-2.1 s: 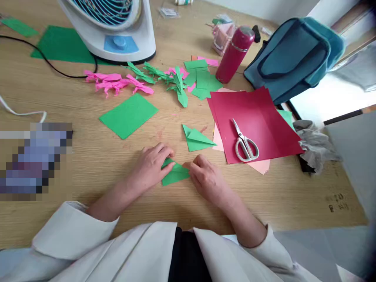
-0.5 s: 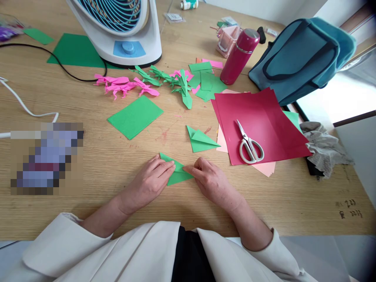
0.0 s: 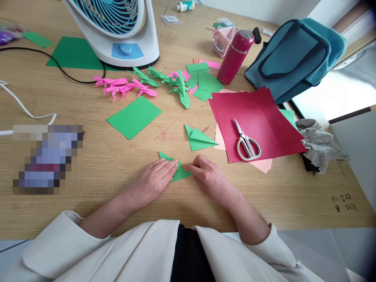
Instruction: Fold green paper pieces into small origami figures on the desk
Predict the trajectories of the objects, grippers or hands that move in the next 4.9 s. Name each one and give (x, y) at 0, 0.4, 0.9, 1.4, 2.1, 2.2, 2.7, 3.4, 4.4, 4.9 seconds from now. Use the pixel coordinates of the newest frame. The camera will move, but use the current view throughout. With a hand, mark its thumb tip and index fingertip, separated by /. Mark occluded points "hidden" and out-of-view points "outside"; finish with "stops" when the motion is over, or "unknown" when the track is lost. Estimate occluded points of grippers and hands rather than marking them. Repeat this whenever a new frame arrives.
folded green paper triangle: (178, 170) (179, 169) (179, 168) (183, 165) (163, 162) stops
left hand: (168, 176)/(180, 167) (176, 181)/(184, 169) (178, 182)/(189, 170) (190, 170)/(192, 166) (196, 169)/(194, 172) stops
right hand: (195, 169)/(183, 167) (211, 175)/(199, 168) (201, 173)/(199, 171) (199, 171)/(198, 174) (206, 171)/(203, 174) (206, 171)/(202, 173) (203, 172)/(199, 173) (205, 169)/(202, 173) (208, 180)/(197, 173) (206, 180)/(197, 173)

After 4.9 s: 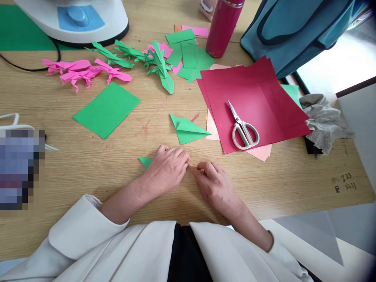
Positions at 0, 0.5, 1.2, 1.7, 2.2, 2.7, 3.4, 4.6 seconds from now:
folded green paper triangle: (146, 163) (169, 172) (170, 173) (170, 173) (170, 173) (170, 173) (166, 172) (166, 172)
left hand: (186, 162)/(185, 166) (167, 162)/(164, 165) (166, 160)/(163, 166) (165, 160)/(163, 165) (166, 160)/(163, 166) (166, 163)/(162, 166) (156, 162)/(152, 168) (154, 163)/(152, 169)

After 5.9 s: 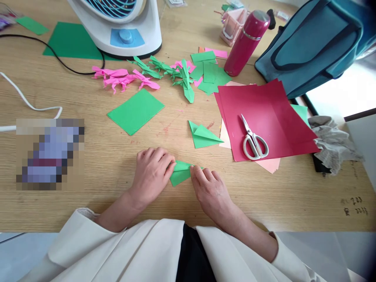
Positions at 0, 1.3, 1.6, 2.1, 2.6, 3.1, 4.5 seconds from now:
folded green paper triangle: (180, 172) (173, 164) (173, 164) (179, 167) (180, 168) (179, 167) (182, 173)
left hand: (173, 162)/(172, 164) (190, 193)/(190, 170) (191, 194)/(189, 169) (187, 196)/(181, 169) (184, 195)/(176, 167) (189, 194)/(188, 167) (176, 171)/(177, 164)
right hand: (199, 180)/(192, 172) (201, 182)/(191, 169) (201, 184)/(191, 169) (206, 184)/(197, 167) (209, 184)/(200, 168) (207, 183)/(200, 167) (206, 180)/(201, 165)

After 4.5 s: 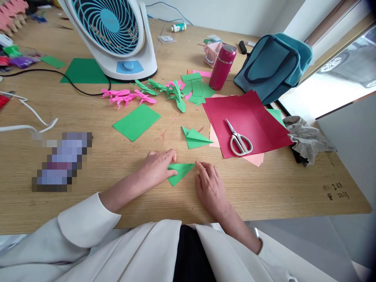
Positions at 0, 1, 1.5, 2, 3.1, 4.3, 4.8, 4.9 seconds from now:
folded green paper triangle: (179, 172) (172, 151) (174, 151) (171, 158) (171, 143) (182, 143) (181, 148) (181, 148)
left hand: (173, 171)/(173, 164) (173, 141)/(170, 125) (178, 148)/(173, 150) (172, 138)/(168, 144) (169, 137)/(168, 143) (176, 142)/(177, 145) (178, 148)/(173, 153) (178, 148)/(172, 154)
right hand: (200, 176)/(195, 162) (177, 152)/(186, 161) (178, 156)/(191, 161) (177, 162)/(191, 164) (181, 150)/(185, 165) (180, 149)/(187, 148) (183, 147)/(186, 153) (183, 146)/(186, 152)

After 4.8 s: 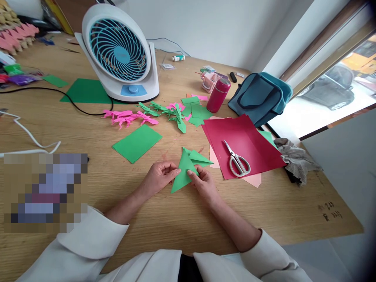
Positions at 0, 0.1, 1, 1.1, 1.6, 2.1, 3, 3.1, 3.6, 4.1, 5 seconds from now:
folded green paper triangle: (184, 171) (185, 171) (186, 171) (185, 172) (184, 176) (184, 175) (186, 174) (186, 174) (184, 178) (186, 179) (182, 182)
right hand: (188, 171)/(190, 176) (188, 170)/(190, 175) (190, 169)/(192, 173) (188, 171)/(191, 173) (190, 170)/(192, 174) (186, 174)/(189, 175) (186, 174)/(190, 176) (186, 174)/(189, 175) (187, 175)/(188, 175) (189, 174)/(187, 174) (189, 179)/(181, 181)

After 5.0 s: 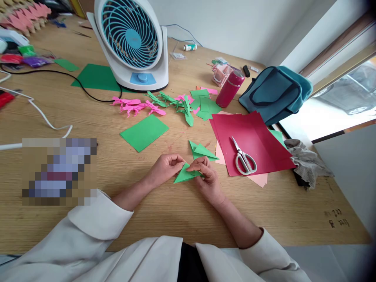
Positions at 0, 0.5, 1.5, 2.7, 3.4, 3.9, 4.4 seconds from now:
folded green paper triangle: (186, 174) (190, 174) (191, 166) (191, 171) (191, 156) (192, 159) (191, 156)
right hand: (194, 172)/(186, 173) (196, 170)/(188, 169) (199, 162)/(197, 157) (192, 167)/(195, 161) (195, 163)/(193, 167) (195, 165)/(196, 162) (197, 165)/(201, 154)

